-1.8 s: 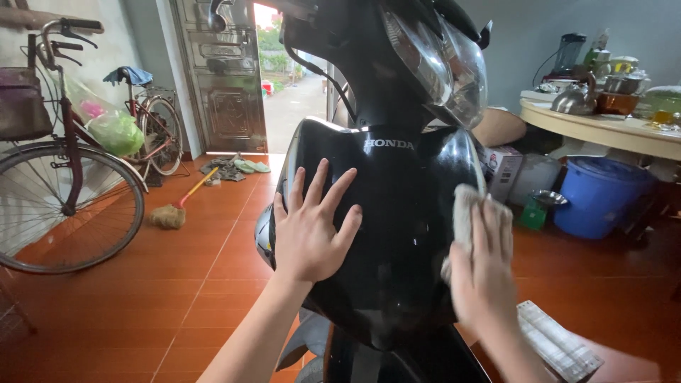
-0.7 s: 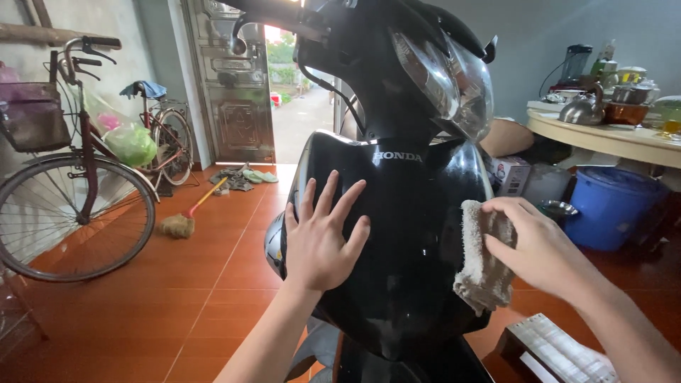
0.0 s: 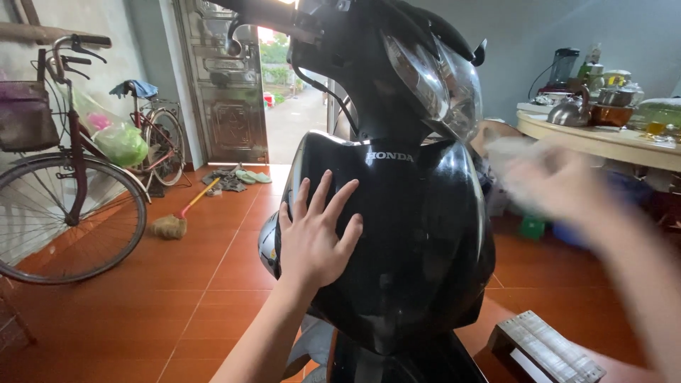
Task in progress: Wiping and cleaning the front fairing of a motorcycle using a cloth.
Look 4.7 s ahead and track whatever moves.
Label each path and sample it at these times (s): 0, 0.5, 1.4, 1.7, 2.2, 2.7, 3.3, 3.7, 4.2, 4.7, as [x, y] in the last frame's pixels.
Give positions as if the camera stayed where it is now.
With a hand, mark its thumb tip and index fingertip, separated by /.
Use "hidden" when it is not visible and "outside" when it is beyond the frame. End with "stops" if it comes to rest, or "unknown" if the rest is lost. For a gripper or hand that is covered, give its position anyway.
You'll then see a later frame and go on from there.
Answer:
light grey cleaning cloth: [516, 170] [469, 189] [463, 238] [480, 192] [476, 248] [477, 284] [443, 260] [434, 208] [465, 185] [508, 194]
right hand: [508, 168]/[517, 168] [444, 197]/[469, 166] [443, 265]/[457, 220] [463, 196]/[484, 175] [461, 268]/[475, 209] [450, 290]/[491, 255] [405, 292]/[422, 243] [410, 245]/[423, 192] [444, 199]/[458, 171] [487, 191]/[486, 187]

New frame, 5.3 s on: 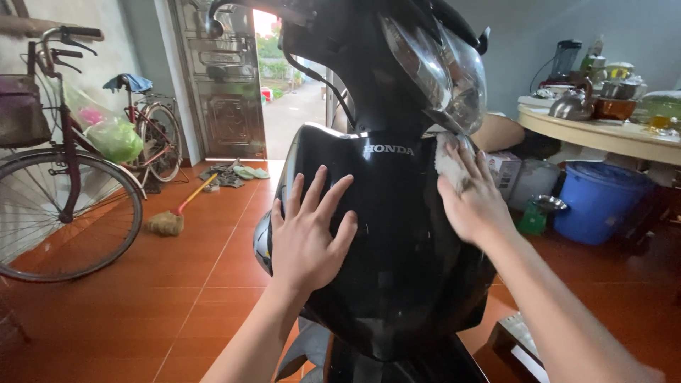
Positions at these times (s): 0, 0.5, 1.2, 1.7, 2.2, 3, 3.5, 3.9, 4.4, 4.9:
light grey cleaning cloth: [454, 162] [459, 164] [458, 203] [438, 277] [439, 288] [510, 233] [503, 240] [431, 240] [430, 177] [420, 168]
right hand: [438, 176]/[446, 145] [440, 174]/[453, 149] [446, 239]/[448, 186] [425, 300]/[421, 258] [412, 304]/[420, 274] [505, 226]/[495, 254] [486, 237]/[504, 218] [406, 285]/[407, 234] [424, 210]/[428, 172] [413, 202]/[411, 162]

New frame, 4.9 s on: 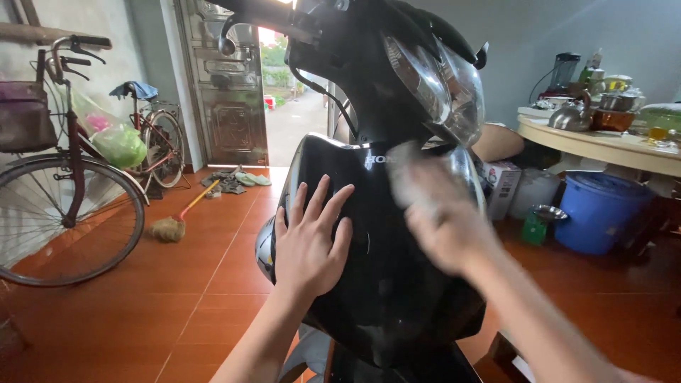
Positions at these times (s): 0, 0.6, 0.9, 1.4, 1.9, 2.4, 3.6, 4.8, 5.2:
light grey cleaning cloth: [419, 179] [471, 195] [446, 306] [445, 305] [441, 269] [377, 246] [389, 190] [386, 303] [384, 278]
left hand: [346, 224]/[351, 188] [351, 220]/[353, 187] [352, 219]/[353, 186] [351, 220]/[353, 186] [351, 220]/[352, 187] [335, 213]/[346, 189] [425, 222]/[415, 181] [419, 362]/[419, 296] [414, 335]/[410, 272]
right hand: [412, 212]/[410, 173] [460, 210]/[464, 172] [427, 324]/[441, 254] [398, 342]/[434, 290] [398, 311]/[428, 253] [349, 290]/[346, 230] [449, 221]/[446, 189] [445, 225]/[443, 191] [446, 223]/[437, 189]

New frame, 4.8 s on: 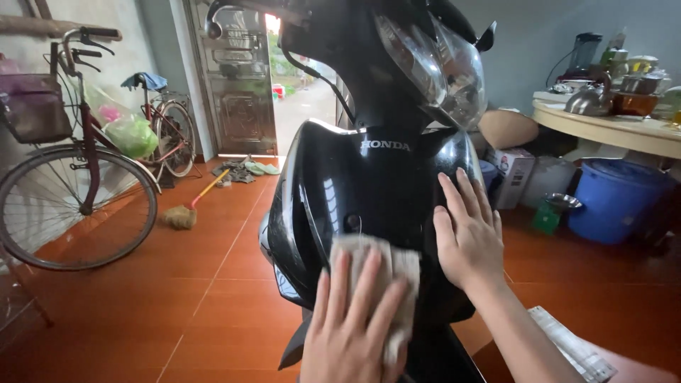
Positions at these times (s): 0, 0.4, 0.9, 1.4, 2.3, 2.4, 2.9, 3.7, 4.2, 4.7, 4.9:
light grey cleaning cloth: [375, 287] [371, 262] [338, 210] [345, 185] [347, 170] [365, 218] [386, 255] [353, 201] [325, 183] [308, 182] [300, 180]
left hand: [406, 345]/[407, 281] [400, 318]/[398, 257] [359, 244]/[364, 201] [378, 220]/[370, 167] [383, 191]/[361, 151] [397, 262]/[391, 206] [414, 303]/[417, 252] [374, 229]/[368, 185] [350, 213]/[336, 166] [331, 205]/[318, 167] [326, 205]/[311, 167]
right hand: [439, 211]/[439, 177] [440, 209]/[433, 174] [424, 197]/[425, 157] [417, 197]/[418, 161] [422, 197]/[421, 160] [420, 197]/[420, 161] [433, 196]/[421, 160] [428, 188]/[420, 162] [419, 195]/[419, 165] stops

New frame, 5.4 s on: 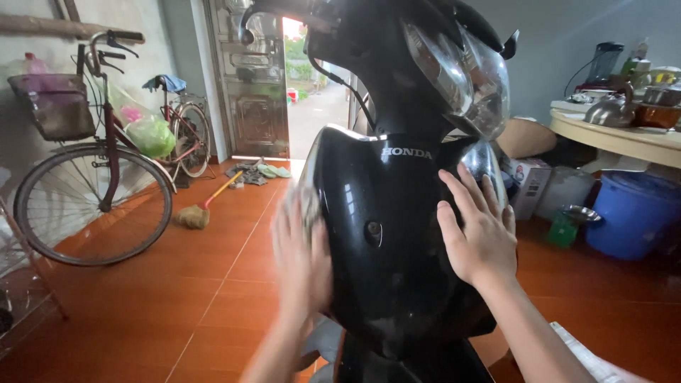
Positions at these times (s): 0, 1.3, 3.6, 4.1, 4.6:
light grey cleaning cloth: [302, 218] [339, 166] [336, 169] [342, 268] [396, 279]
left hand: [318, 224]/[302, 191] [356, 192]/[353, 153] [341, 193]/[343, 158] [370, 305]/[365, 250] [408, 327]/[413, 272]

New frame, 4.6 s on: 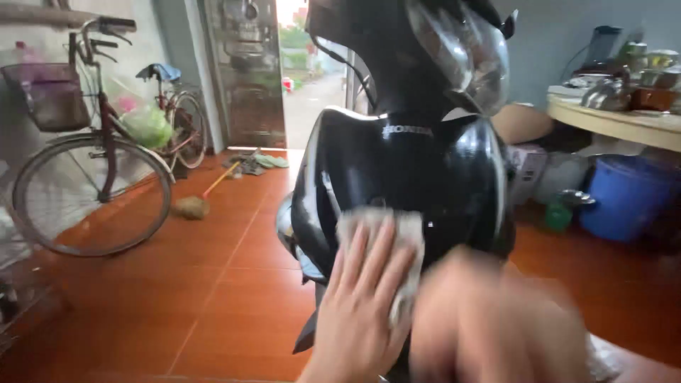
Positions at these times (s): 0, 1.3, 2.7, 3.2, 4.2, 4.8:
light grey cleaning cloth: [383, 250] [477, 229] [460, 190] [462, 239] [421, 232] [414, 272]
left hand: [394, 294]/[399, 242] [484, 303]/[504, 261] [343, 198]/[341, 167] stops
right hand: [456, 251]/[427, 298] [504, 196]/[478, 177] [439, 191]/[465, 159] [458, 233]/[490, 214] [390, 250]/[417, 200] [409, 312]/[401, 280]

